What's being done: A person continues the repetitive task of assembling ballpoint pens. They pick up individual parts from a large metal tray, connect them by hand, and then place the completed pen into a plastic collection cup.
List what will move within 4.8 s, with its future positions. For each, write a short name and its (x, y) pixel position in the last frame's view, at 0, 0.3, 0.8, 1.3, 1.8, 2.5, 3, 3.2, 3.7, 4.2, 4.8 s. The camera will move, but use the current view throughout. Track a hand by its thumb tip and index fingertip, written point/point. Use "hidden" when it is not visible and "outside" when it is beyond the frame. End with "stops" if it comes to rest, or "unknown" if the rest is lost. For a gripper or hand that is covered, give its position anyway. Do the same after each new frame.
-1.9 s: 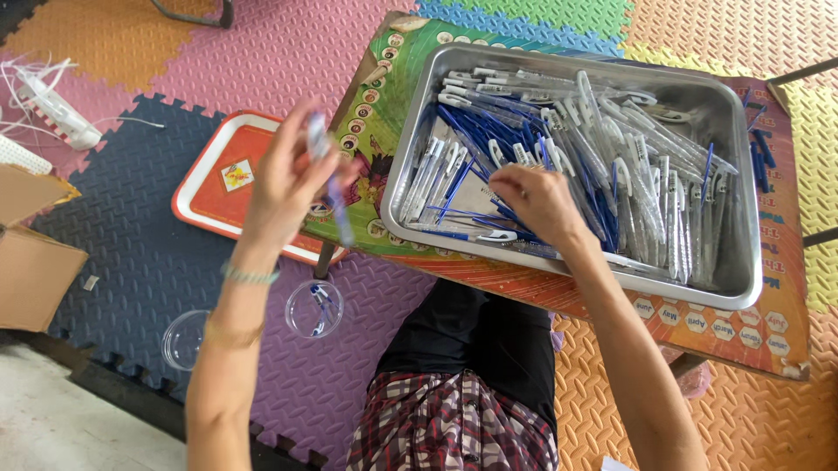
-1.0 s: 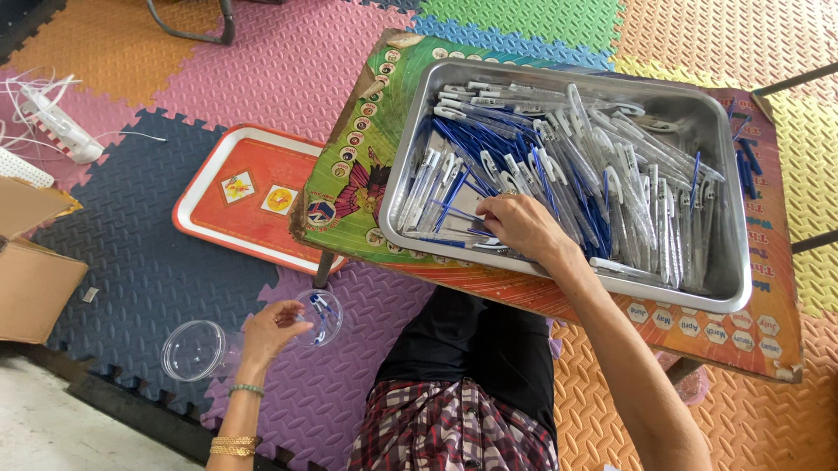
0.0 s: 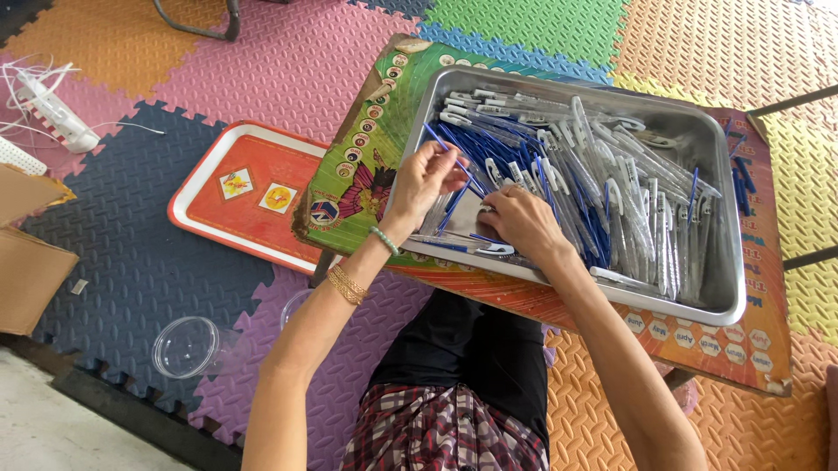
clear pen barrel with white clip: hidden hidden hidden (499, 184) (499, 184) (500, 196) (493, 195) (493, 196) (490, 194) (500, 176) (476, 178)
blue ink refill: (454, 157) (454, 157) (458, 164) (451, 161) (451, 158) (447, 158) (414, 141) (415, 141) (428, 145) (496, 163) hidden
left hand: (453, 151)/(458, 151) (454, 151)/(457, 150) (460, 159)/(463, 158) (445, 150)/(449, 148) (445, 147)/(453, 147) (440, 143)/(447, 136) (405, 134)/(413, 119) (404, 134)/(411, 120) (420, 138)/(428, 123) (488, 170)/(484, 131) (478, 156)/(486, 136)
right hand: (483, 214)/(487, 205) (495, 217)/(492, 212) (497, 218)/(494, 207) (494, 202)/(498, 186) (490, 202)/(496, 187) (504, 215)/(507, 197) (497, 205)/(496, 189) (496, 205)/(497, 188) (492, 204)/(493, 190) (500, 190)/(504, 177) (502, 223)/(499, 215)

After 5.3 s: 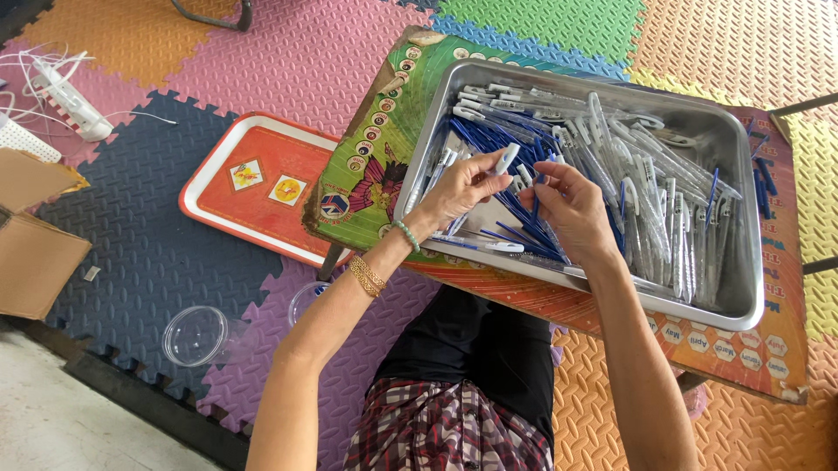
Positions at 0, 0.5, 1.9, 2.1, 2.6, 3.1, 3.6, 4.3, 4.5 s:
blue pen plunger: (540, 187) (548, 167) (571, 154) (569, 154) (563, 156) (552, 159) (541, 159) hidden hidden
left hand: (510, 179)/(513, 150) (507, 171)/(518, 154) (510, 182)/(524, 167) (509, 182)/(523, 167) (508, 183)/(521, 168) (509, 181)/(521, 171) (508, 181)/(518, 169) (504, 171)/(512, 160) (509, 177)/(519, 166)
right hand: (537, 187)/(538, 166) (538, 186)/(544, 165) (582, 136)/(575, 139) (588, 133)/(571, 141) (588, 133)/(570, 142) (571, 134)/(557, 141) (548, 138)/(542, 145) (531, 153)/(526, 151) (539, 145)/(543, 143)

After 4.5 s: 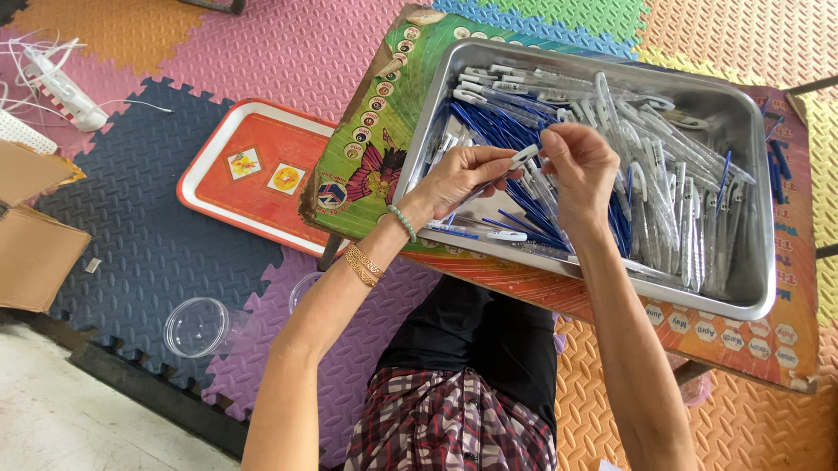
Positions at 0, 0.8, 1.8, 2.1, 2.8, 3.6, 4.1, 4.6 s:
left hand: (511, 163)/(521, 152) (511, 175)/(520, 160) (509, 171)/(516, 158) (512, 176)/(520, 162) (510, 172)/(517, 163) (511, 177)/(518, 165) stops
right hand: (542, 129)/(547, 128) (538, 147)/(552, 137) (536, 151)/(555, 136) (537, 153)/(553, 142) (535, 151)/(558, 132) (536, 151)/(560, 143) (538, 149)/(557, 148) (533, 153)/(552, 148)

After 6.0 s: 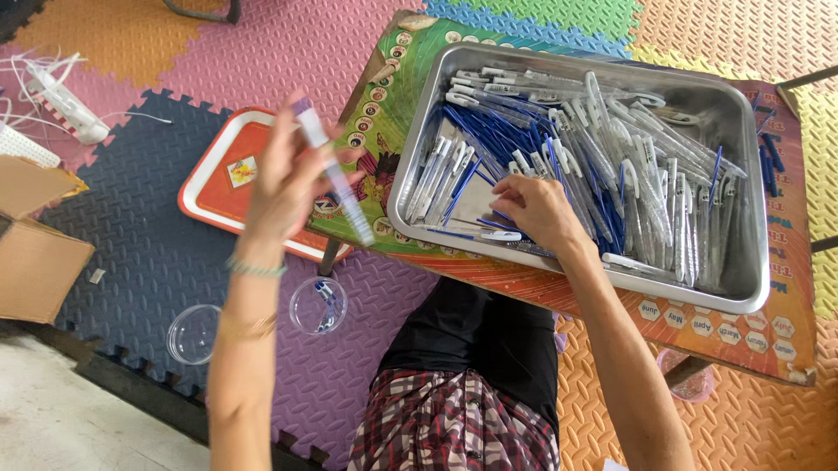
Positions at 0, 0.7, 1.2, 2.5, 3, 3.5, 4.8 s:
clear pen barrel with white clip: (333, 170) (302, 259) (314, 270) (316, 270) (334, 281) (329, 274) (433, 268)
left hand: (328, 147)/(307, 89) (295, 244)/(254, 208) (310, 250)/(281, 214) (315, 254)/(320, 234) (323, 259)/(300, 224) (322, 260)/(294, 220) (450, 237)/(456, 224)
right hand: (494, 203)/(494, 194) (490, 214)/(494, 203) (492, 210)/(494, 202) (494, 204)/(497, 198) (496, 203)/(497, 198) (496, 204)/(498, 199) (471, 194)/(466, 179)

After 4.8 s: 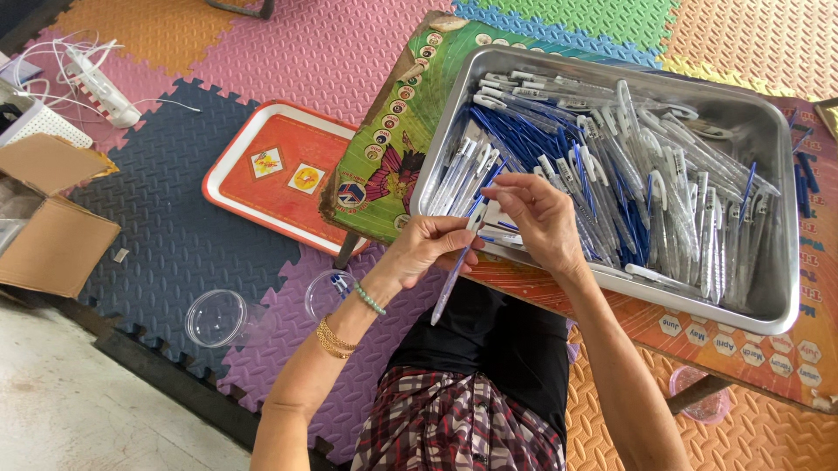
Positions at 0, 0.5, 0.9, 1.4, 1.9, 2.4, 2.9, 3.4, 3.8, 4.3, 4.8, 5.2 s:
clear pen barrel with white clip: (456, 266) (462, 265) (460, 266) (456, 269) (451, 269) (449, 273) (448, 270) (446, 271) (453, 277) (471, 262) (531, 219) (546, 204)
left hand: (474, 237)/(480, 224) (473, 236)/(481, 225) (472, 236)/(480, 228) (468, 235)/(476, 227) (464, 239)/(474, 230) (465, 245)/(475, 236) (463, 241)/(474, 232) (460, 240)/(470, 229) (467, 247)/(478, 228) (494, 231)/(506, 222) (566, 195)/(573, 184) (577, 172)/(585, 163)
right hand: (499, 194)/(495, 179) (494, 198)/(488, 180) (491, 201)/(491, 175) (490, 200)/(487, 187) (491, 202)/(500, 179) (489, 209)/(506, 188) (490, 207)/(502, 188) (478, 211)/(481, 200) (481, 209)/(481, 196) (516, 190)/(531, 164) (591, 155)/(613, 152) (605, 143)/(612, 140)

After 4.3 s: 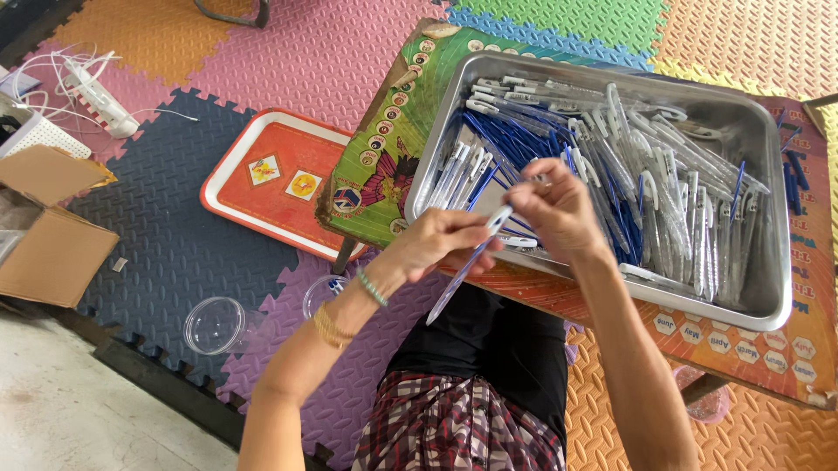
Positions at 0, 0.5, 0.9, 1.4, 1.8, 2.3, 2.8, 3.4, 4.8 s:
clear pen barrel with white clip: (467, 266) (526, 221) (540, 207) (582, 180) (579, 187) (568, 189) (563, 191) (560, 204) (562, 196)
left hand: (489, 234)/(501, 225) (559, 198)/(566, 187) (570, 174)/(578, 165) (618, 155)/(625, 144) (609, 160)/(619, 152) (600, 161)/(609, 150) (597, 165)/(603, 156) (595, 182)/(598, 167) (593, 164)/(600, 159)
right hand: (510, 193)/(525, 168) (584, 157)/(605, 154) (597, 145)/(604, 143) (654, 116)/(674, 114) (646, 128)/(664, 124) (637, 130)/(655, 129) (633, 132)/(651, 126) (613, 141)/(632, 140) (615, 136)/(624, 118)

